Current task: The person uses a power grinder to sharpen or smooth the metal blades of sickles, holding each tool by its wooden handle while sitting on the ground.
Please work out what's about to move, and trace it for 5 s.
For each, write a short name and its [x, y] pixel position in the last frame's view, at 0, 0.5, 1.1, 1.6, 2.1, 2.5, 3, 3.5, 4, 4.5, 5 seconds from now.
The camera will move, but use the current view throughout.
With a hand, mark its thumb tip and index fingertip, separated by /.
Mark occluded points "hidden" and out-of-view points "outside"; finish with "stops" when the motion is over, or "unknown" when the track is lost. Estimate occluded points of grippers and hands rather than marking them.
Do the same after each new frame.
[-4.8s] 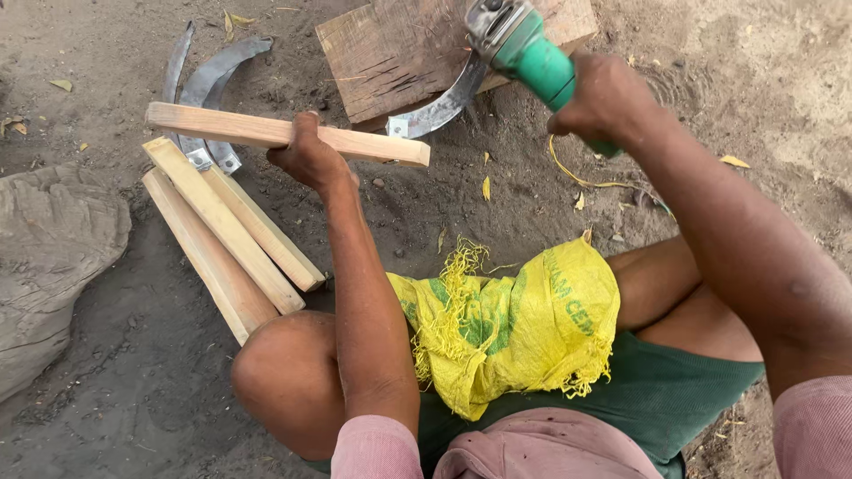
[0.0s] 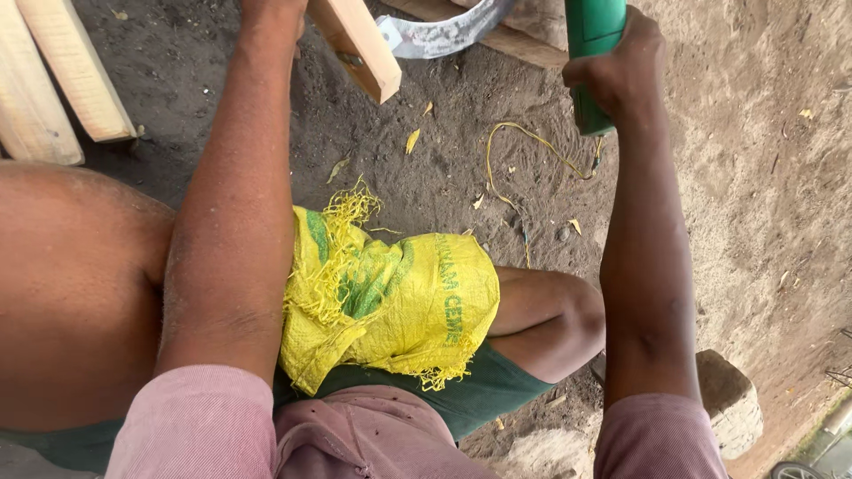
green angle grinder: [595, 27] [559, 67] [586, 53] [576, 50] [558, 76] [611, 71] [594, 68] [600, 73] [553, 92] [543, 99] [612, 74]
sickle with pinkish wooden handle: hidden hidden hidden [506, 98] [505, 126] [450, 129] [447, 133] [455, 134] [453, 144] [457, 146] [466, 160]
right hand: [572, 80]/[601, 36] [543, 122]/[573, 71] [566, 112]/[592, 66] [556, 137]/[575, 98] [551, 117]/[562, 102] [579, 129]/[604, 94] [567, 125]/[593, 94] [569, 130]/[590, 106] [545, 159]/[561, 118] [538, 166]/[554, 117] [580, 134]/[605, 106]

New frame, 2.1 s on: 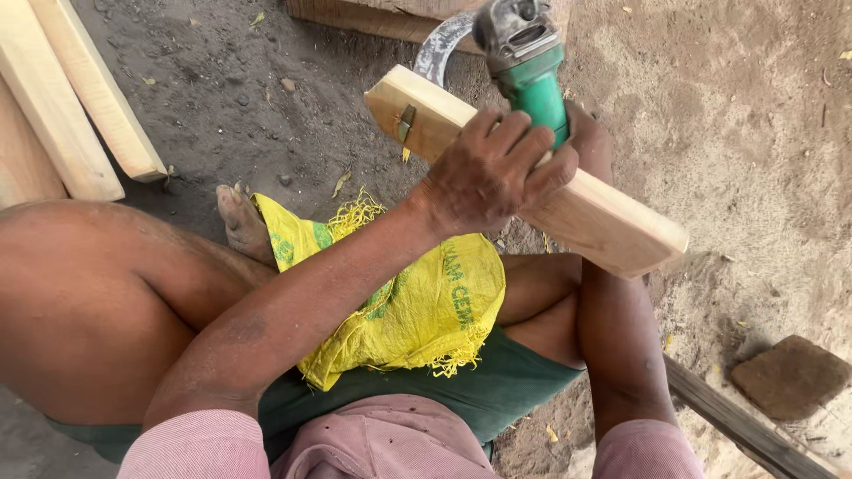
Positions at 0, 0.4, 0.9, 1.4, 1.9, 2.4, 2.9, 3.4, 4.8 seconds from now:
green angle grinder: [537, 96] [589, 86] [572, 85] [578, 89] [535, 110] [526, 118] [590, 89] [573, 84] [585, 104]
sickle with pinkish wooden handle: [479, 146] [431, 154] [430, 157] [438, 158] [435, 168] [440, 169] [453, 181] [453, 180] [460, 173]
left hand: [543, 167]/[558, 154] [500, 203]/[503, 198] [499, 208]/[495, 202] [500, 222]/[501, 216] [494, 226]/[500, 220] [496, 227]/[500, 219] [498, 242]/[507, 235] [499, 241]/[511, 234] [505, 237]/[526, 228]
right hand: [534, 134]/[544, 119] [564, 142]/[587, 108] [553, 140]/[576, 108] [555, 144]/[574, 120] [534, 174]/[547, 134] [527, 181]/[538, 134] [565, 147]/[589, 118] [560, 147]/[577, 121] [567, 159]/[585, 136]

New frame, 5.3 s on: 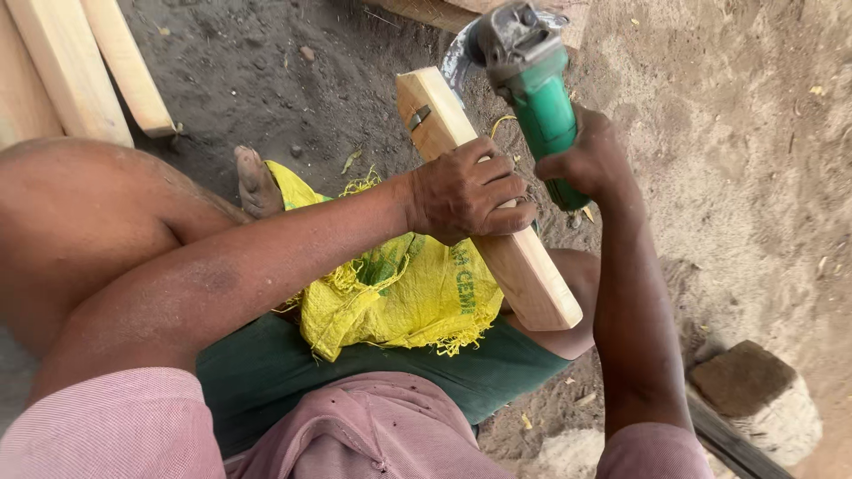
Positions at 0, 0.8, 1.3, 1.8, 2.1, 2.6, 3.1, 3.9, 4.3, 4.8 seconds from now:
green angle grinder: [541, 106] [494, 108] [506, 75] [548, 74] [539, 28] [461, 82] [526, 7] outside [617, 119] [717, 151]
sickle with pinkish wooden handle: [463, 157] [461, 157] [464, 152] [502, 117] outside outside outside outside outside [283, 3]
left hand: [505, 219]/[524, 208] [489, 193]/[506, 176] [493, 197]/[511, 177] [484, 110]/[471, 19] outside outside outside outside outside outside
right hand: [541, 169]/[553, 128] [497, 163]/[505, 120] [490, 140]/[511, 102] [523, 119]/[540, 97] [518, 85]/[545, 54] [456, 148]/[472, 110] [505, 73]/[538, 38] [532, 43]/[555, 14] [579, 165]/[581, 122] [645, 190]/[667, 142]

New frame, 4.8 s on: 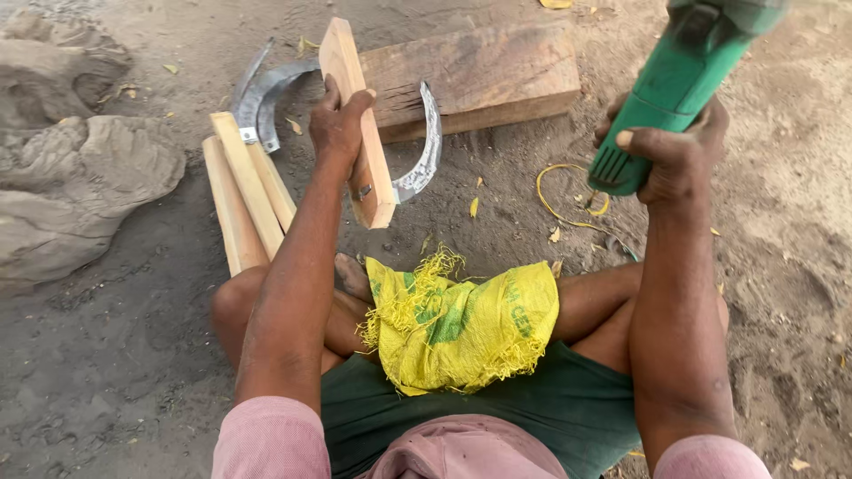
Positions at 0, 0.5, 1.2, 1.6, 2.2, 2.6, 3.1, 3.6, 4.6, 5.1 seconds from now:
green angle grinder: [690, 64] [695, 76] [681, 123] [676, 140] [672, 118] [672, 117] [710, 71] [686, 70] [567, 105] [569, 113]
sickle with pinkish wooden handle: [362, 146] [409, 200] [54, 298] hidden hidden hidden hidden hidden hidden hidden
sickle with pale yellow wooden handle: [244, 176] [244, 176] [244, 176] [244, 176] [259, 166] [266, 186] [413, 177] [407, 200] [455, 161] [457, 170]
left hand: [370, 93]/[326, 79] [430, 156]/[380, 112] [71, 311]/[49, 265] [123, 248]/[108, 252] [267, 155]/[257, 156] [247, 245]/[285, 183] [448, 272]/[392, 192] [440, 266]/[383, 195] [463, 205]/[448, 160] [463, 208]/[450, 164]
right hand: [629, 134]/[641, 85] [636, 149]/[651, 105] [560, 112]/[558, 90] [674, 124]/[668, 106] [660, 136]/[652, 119] [660, 132]/[646, 117] [671, 104]/[696, 58] [644, 111]/[659, 76] [568, 156]/[586, 88] [577, 157]/[585, 98]

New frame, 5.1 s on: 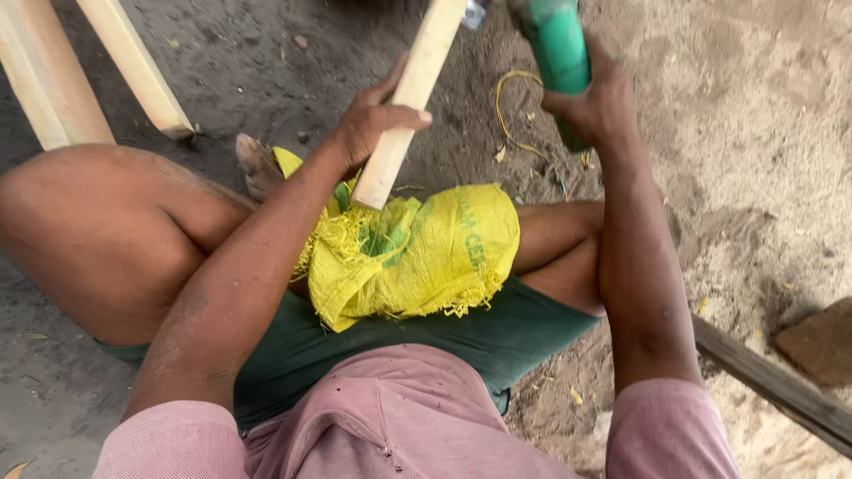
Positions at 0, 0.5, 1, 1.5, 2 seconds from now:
green angle grinder: [559, 47] [550, 47] [567, 72] [557, 73] [551, 57]
sickle with pale yellow wooden handle: [421, 73] [420, 70] [407, 88] [412, 94] [418, 90]
right hand: [549, 103]/[580, 35] [549, 99]/[582, 18] [547, 104]/[578, 49] [542, 107]/[570, 56] [544, 92]/[578, 35]

